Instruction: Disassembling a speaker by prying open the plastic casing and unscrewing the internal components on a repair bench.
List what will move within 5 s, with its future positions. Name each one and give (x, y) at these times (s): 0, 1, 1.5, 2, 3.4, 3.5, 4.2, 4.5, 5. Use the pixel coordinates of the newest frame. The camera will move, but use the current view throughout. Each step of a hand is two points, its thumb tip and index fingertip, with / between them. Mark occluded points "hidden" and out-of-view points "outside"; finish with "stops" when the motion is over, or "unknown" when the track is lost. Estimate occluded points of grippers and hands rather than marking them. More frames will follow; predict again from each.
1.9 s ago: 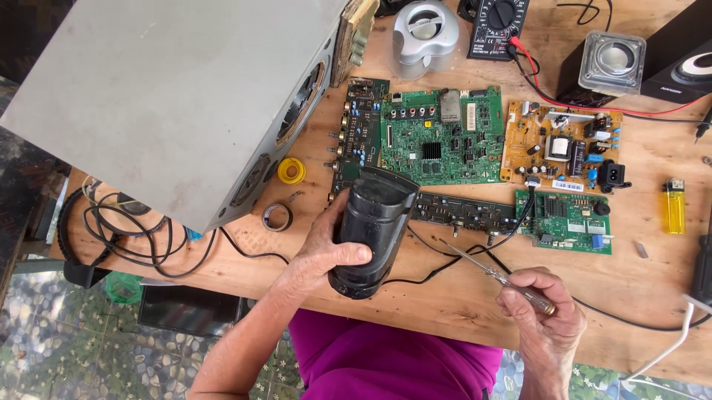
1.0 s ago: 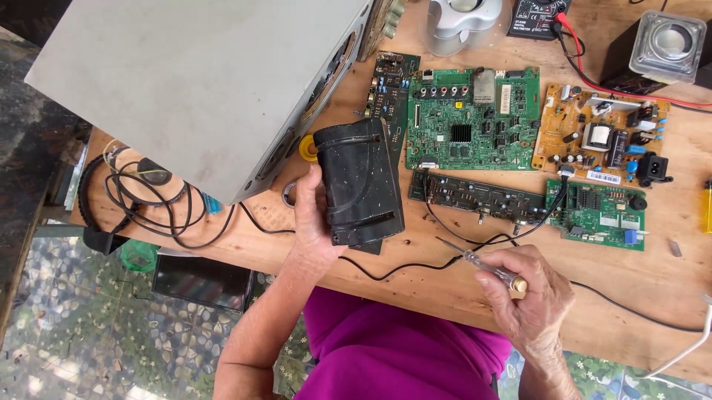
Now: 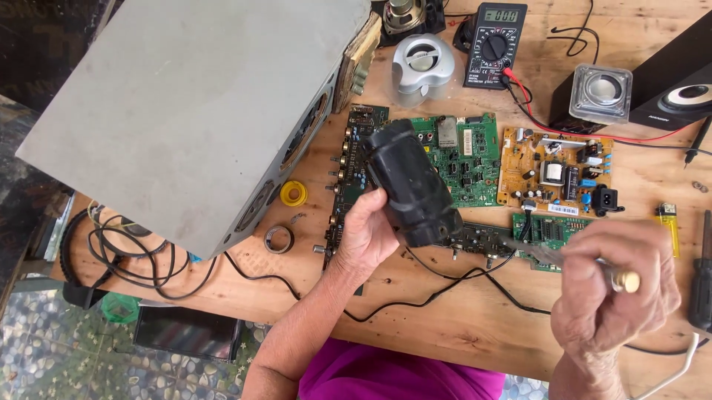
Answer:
black speaker housing with beige interior: (411, 184) (455, 201) (464, 199) (457, 192) (543, 176) (537, 165) (505, 163) (507, 164) (472, 186)
speaker cover panel with round grille: hidden (425, 210) (426, 209) (419, 184) (564, 138) (551, 125) (418, 162) (430, 157) (430, 157)
clear-handled screwdriver with brass cap: (565, 260) (502, 244) (509, 248) (502, 262) (498, 240) (498, 240) (497, 238) (498, 239) (514, 249)
left hand: (384, 193)/(402, 182) (399, 182)/(417, 180) (415, 191)/(423, 185) (441, 178)/(417, 174) (574, 156)/(529, 121) (559, 127)/(531, 116) (400, 139)/(399, 124) (399, 146)/(396, 126) (474, 144)/(466, 154)
right hand: (594, 247)/(577, 250) (458, 193)/(456, 175) (475, 186)/(466, 170) (444, 214)/(468, 162) (536, 183)/(526, 152) (543, 180)/(536, 149) (512, 180)/(517, 149) (516, 178)/(517, 148) (490, 194)/(485, 157)

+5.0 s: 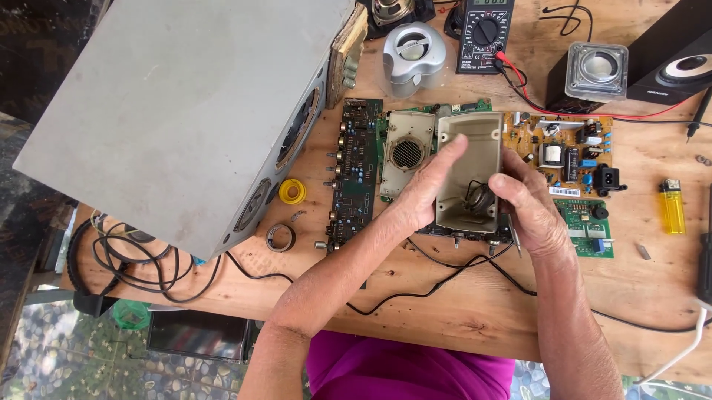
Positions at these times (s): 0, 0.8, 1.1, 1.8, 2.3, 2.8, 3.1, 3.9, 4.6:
black speaker housing with beige interior: (468, 172) (439, 120) (449, 106) (457, 106) (453, 121) (438, 123) (442, 128) (447, 128) (464, 140)
clear-handled screwdriver with brass cap: (514, 233) (596, 156) (612, 155) (531, 148) (541, 166) (539, 172) (534, 160) (503, 152) (532, 149)
left hand: (468, 129)/(462, 141) (401, 112)/(449, 110) (421, 108)/(456, 94) (415, 110)/(448, 88) (421, 130)/(433, 100) (403, 129)/(414, 111) (412, 138)/(414, 111) (412, 134)/(427, 100) (429, 131)/(461, 130)
right hand: (487, 179)/(481, 142) (614, 147)/(624, 105) (668, 152)/(663, 128) (518, 156)/(531, 134) (539, 175)/(554, 162) (553, 186)/(572, 166) (546, 166)/(569, 151) (526, 162)/(517, 150) (541, 156)/(546, 146)

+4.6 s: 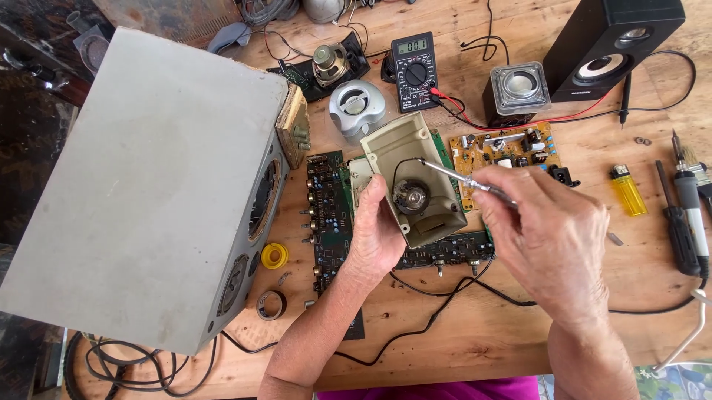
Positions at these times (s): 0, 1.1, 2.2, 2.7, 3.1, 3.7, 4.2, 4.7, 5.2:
black speaker housing with beige interior: (413, 180) (417, 220) (390, 225) (404, 232) (404, 238) (399, 229) (408, 229) (411, 221) (407, 226)
clear-handled screwdriver with brass cap: (467, 181) (450, 216) (433, 232) (440, 246) (449, 227) (449, 228) (445, 225) (452, 216) (450, 206)
left hand: (378, 181)/(409, 171) (388, 211)/(417, 191) (357, 226)/(395, 227) (372, 234)/(391, 202) (372, 239)/(393, 205) (364, 226)/(390, 205) (375, 243)/(394, 206) (378, 240)/(386, 210) (381, 238)/(388, 207)
right hand: (476, 186)/(478, 176) (460, 214)/(458, 210) (434, 234)/(444, 228) (447, 237)/(447, 242) (446, 213)/(452, 225) (439, 234)/(452, 225) (433, 231)/(446, 221) (447, 218)/(459, 209) (446, 203)/(459, 199)

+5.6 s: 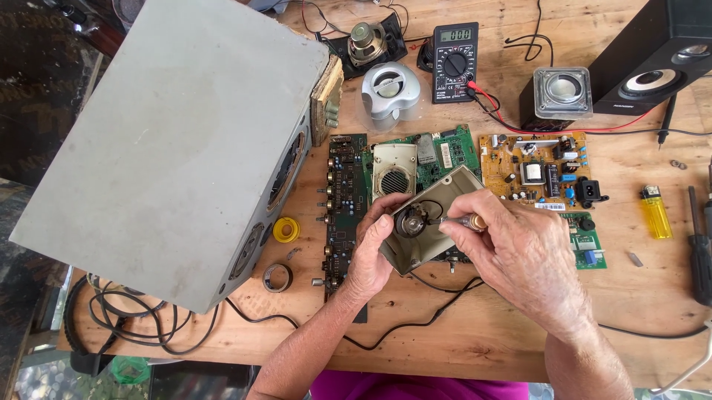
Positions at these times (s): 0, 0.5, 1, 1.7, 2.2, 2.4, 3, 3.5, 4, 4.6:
black speaker housing with beige interior: (429, 220) (440, 247) (448, 243) (431, 223) stops
clear-handled screwdriver with brass cap: (461, 221) (476, 199) (490, 206) (468, 224) (465, 214) (467, 213) (466, 214) (467, 219) (458, 217) (470, 223)
left hand: (388, 219)/(407, 198) (405, 230)/(424, 213) (409, 226)/(428, 215) (387, 218)/(409, 203) (394, 221)/(412, 203) (394, 221)/(411, 203) (389, 223)/(406, 201) (390, 226)/(407, 204) (388, 220)/(406, 200) (385, 225)/(404, 201)
right hand: (448, 222)/(460, 218) (448, 200)/(472, 196) (478, 200)/(507, 190) (443, 222)/(468, 217) (442, 217)/(462, 205) (443, 214)/(465, 203) (447, 217)/(472, 201) (450, 214)/(470, 208) (442, 219)/(461, 211) (455, 219)/(472, 215)

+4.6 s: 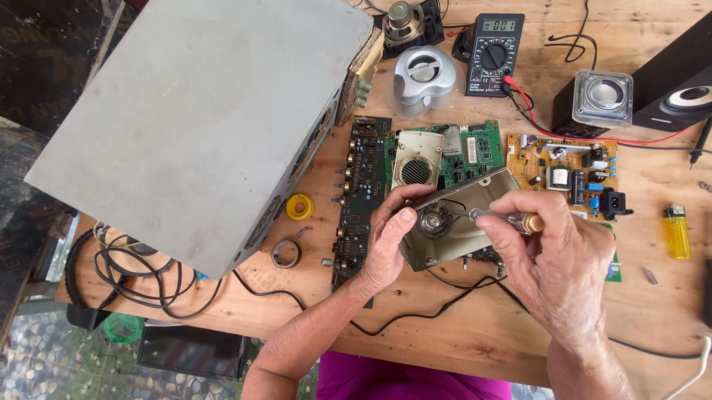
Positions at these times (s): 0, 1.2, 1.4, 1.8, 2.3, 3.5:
black speaker housing with beige interior: (459, 219) (431, 235) (430, 247) (427, 243) (411, 228) (444, 164)
clear-handled screwdriver with brass cap: (501, 219) (483, 238) (494, 248) (495, 258) (460, 255) (493, 167)
left hand: (411, 211)/(430, 190) (377, 245)/(396, 207) (375, 266)/(395, 221) (388, 271)/(383, 220) (369, 246)/(365, 213) (406, 185)/(402, 142)
right hand: (485, 213)/(504, 211) (480, 254)/(498, 234) (489, 251)/(512, 236) (492, 269)/(509, 246) (452, 262)/(473, 244) (490, 171)/(503, 163)

